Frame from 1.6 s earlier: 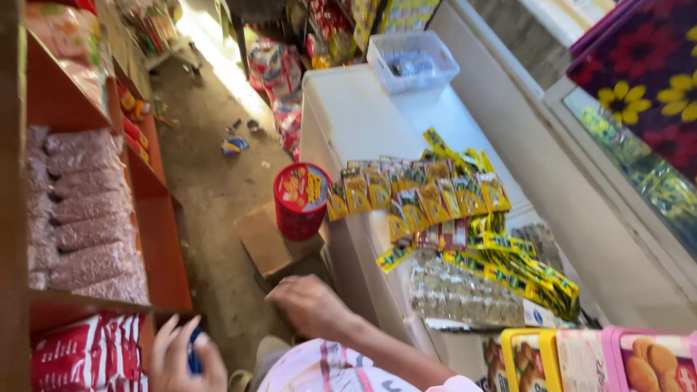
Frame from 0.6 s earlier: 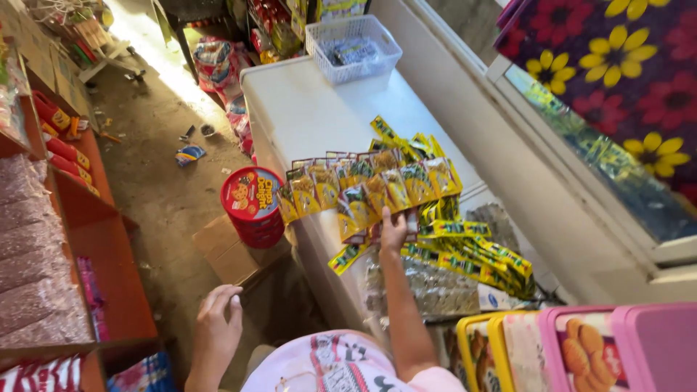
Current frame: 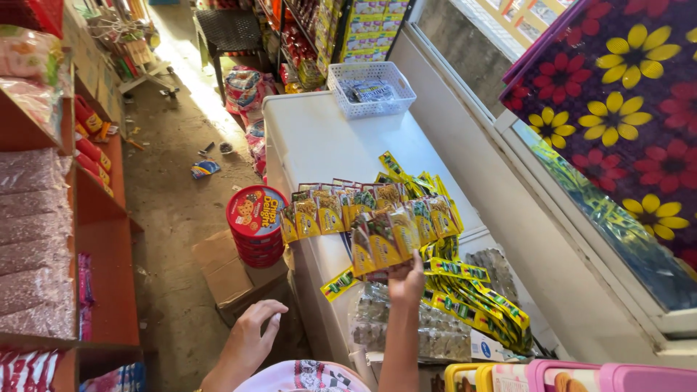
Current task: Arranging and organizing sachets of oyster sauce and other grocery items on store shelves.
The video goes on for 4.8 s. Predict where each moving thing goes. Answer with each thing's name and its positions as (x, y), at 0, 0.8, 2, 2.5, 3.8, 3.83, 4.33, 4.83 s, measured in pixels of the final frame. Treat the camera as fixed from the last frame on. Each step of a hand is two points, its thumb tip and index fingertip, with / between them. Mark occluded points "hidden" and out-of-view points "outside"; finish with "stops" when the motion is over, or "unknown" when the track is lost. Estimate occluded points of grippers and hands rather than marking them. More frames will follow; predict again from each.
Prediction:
strip of yellow oyster sauce sachets: (401, 232) (422, 273) (339, 298) (270, 306) (251, 308) (246, 309) (83, 299) outside
left hand: (278, 316)/(281, 309) (270, 322)/(274, 315) (312, 307)/(317, 282) (249, 285)/(264, 288) (236, 315)/(232, 314) (234, 316)/(236, 315) (157, 357)/(137, 338) outside
right hand: (418, 250)/(409, 243) (480, 271)/(473, 253) (332, 335)/(341, 298) (336, 299)/(329, 282) (268, 297)/(263, 283) (265, 293)/(260, 279) (57, 167)/(71, 133) outside

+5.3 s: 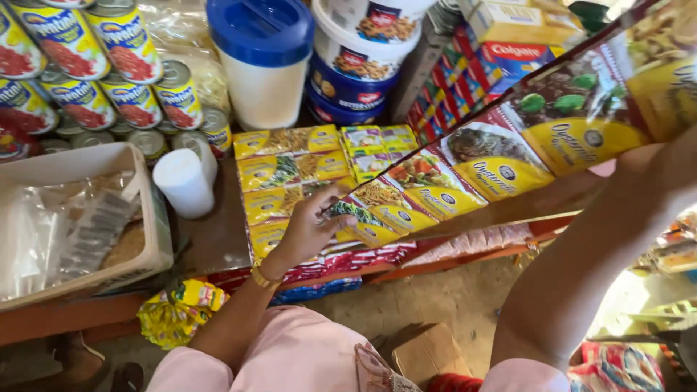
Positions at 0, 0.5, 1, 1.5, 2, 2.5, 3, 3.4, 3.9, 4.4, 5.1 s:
strip of yellow oyster sauce sachets: (495, 158) (394, 222) (392, 220) (394, 210) (355, 182) (353, 176) (362, 183) (361, 186) (403, 196) (406, 185) (332, 178)
left hand: (354, 216)/(347, 179) (297, 174)/(303, 164) (320, 177)/(307, 162) (301, 165)/(300, 161) (278, 160)/(273, 156) (286, 163)/(286, 151) (290, 162)/(287, 150) (291, 164)/(298, 160) (299, 173)/(294, 155) (295, 172)/(294, 159) (287, 168)/(282, 166)
right hand: outside/(686, 60) (536, 182)/(509, 160) (559, 208)/(517, 186) (551, 198)/(515, 173) (442, 161)/(440, 155) (444, 196)/(454, 189) (396, 222)/(408, 195) (425, 212)/(425, 190) (562, 220)/(574, 208) (547, 199)/(569, 182) (293, 192)/(287, 153)

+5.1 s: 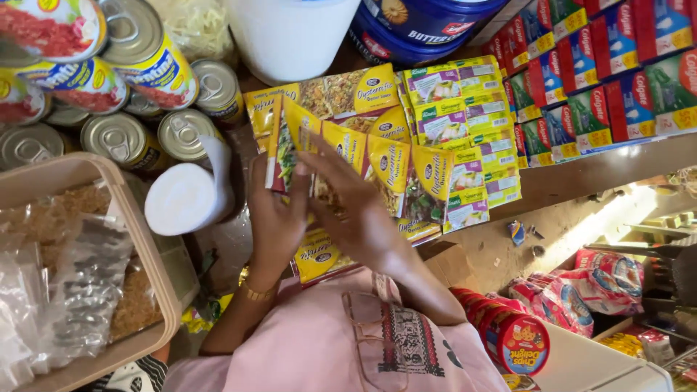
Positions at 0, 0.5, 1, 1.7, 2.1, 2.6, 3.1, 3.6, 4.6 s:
strip of yellow oyster sauce sachets: (365, 169) (349, 165) (368, 133) (367, 156) (370, 155) (372, 142) stops
left hand: (300, 166)/(292, 155) (313, 178)/(307, 150) (316, 108)/(288, 67) (343, 103)/(330, 60) (371, 119)/(338, 65) (372, 130)/(339, 66) (380, 149)/(349, 70) (374, 201)/(369, 142) (371, 198)/(377, 143)
right hand: (313, 209)/(303, 153) (389, 174)/(416, 120) (404, 156)/(427, 128) (400, 168)/(409, 149) (401, 168)/(411, 153) (438, 173)/(440, 161) (437, 166)/(441, 152) (389, 188)/(389, 173) (402, 194)/(405, 177)

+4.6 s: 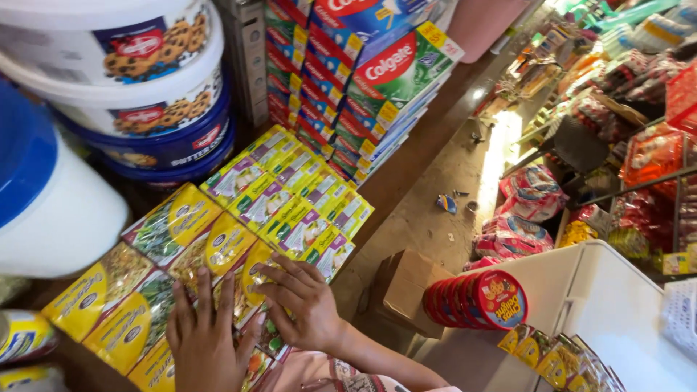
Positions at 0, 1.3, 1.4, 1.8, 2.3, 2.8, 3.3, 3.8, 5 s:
strip of yellow oyster sauce sachets: hidden outside outside outside outside outside outside (635, 388) outside
right hand: (270, 297)/(260, 285) (253, 304)/(242, 282) (257, 308)/(254, 287) (306, 320)/(299, 290) (435, 341)/(435, 325) (498, 368)/(506, 368) (512, 370)/(512, 370) (502, 359)/(500, 362) outside/(475, 386)

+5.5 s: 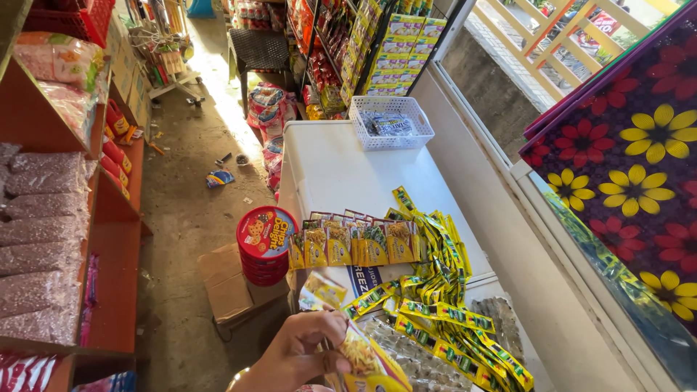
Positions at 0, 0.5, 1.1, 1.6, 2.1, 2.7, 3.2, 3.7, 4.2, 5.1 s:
strip of yellow oyster sauce sachets: (354, 346) outside (220, 351) hidden hidden hidden hidden hidden hidden outside
left hand: (347, 369)/(336, 352) (309, 370)/(301, 358) (226, 314)/(212, 318) unknown

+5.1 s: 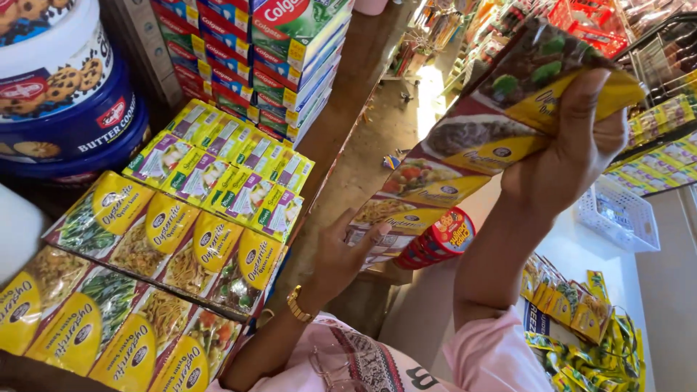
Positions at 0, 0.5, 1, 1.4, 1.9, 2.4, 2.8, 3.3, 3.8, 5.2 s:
strip of yellow oyster sauce sachets: (468, 152) (476, 135) (438, 151) (380, 222) (361, 222) (401, 215) (299, 180) (34, 322) (42, 389) outside
left hand: (385, 229)/(378, 214) (386, 236)/(377, 227) (385, 230)/(389, 229) (342, 195)/(371, 197) (361, 223)/(365, 202) (390, 257)/(373, 214) (312, 250)/(255, 220) (102, 355)/outside outside outside
right hand: (597, 86)/(572, 100) (689, 14)/outside (577, 28)/(572, 33) (416, 184)/(414, 174) (423, 264)/(402, 241) (430, 197)/(406, 190) (329, 163)/(321, 130) (53, 275)/(42, 241) (52, 346)/(32, 301) outside

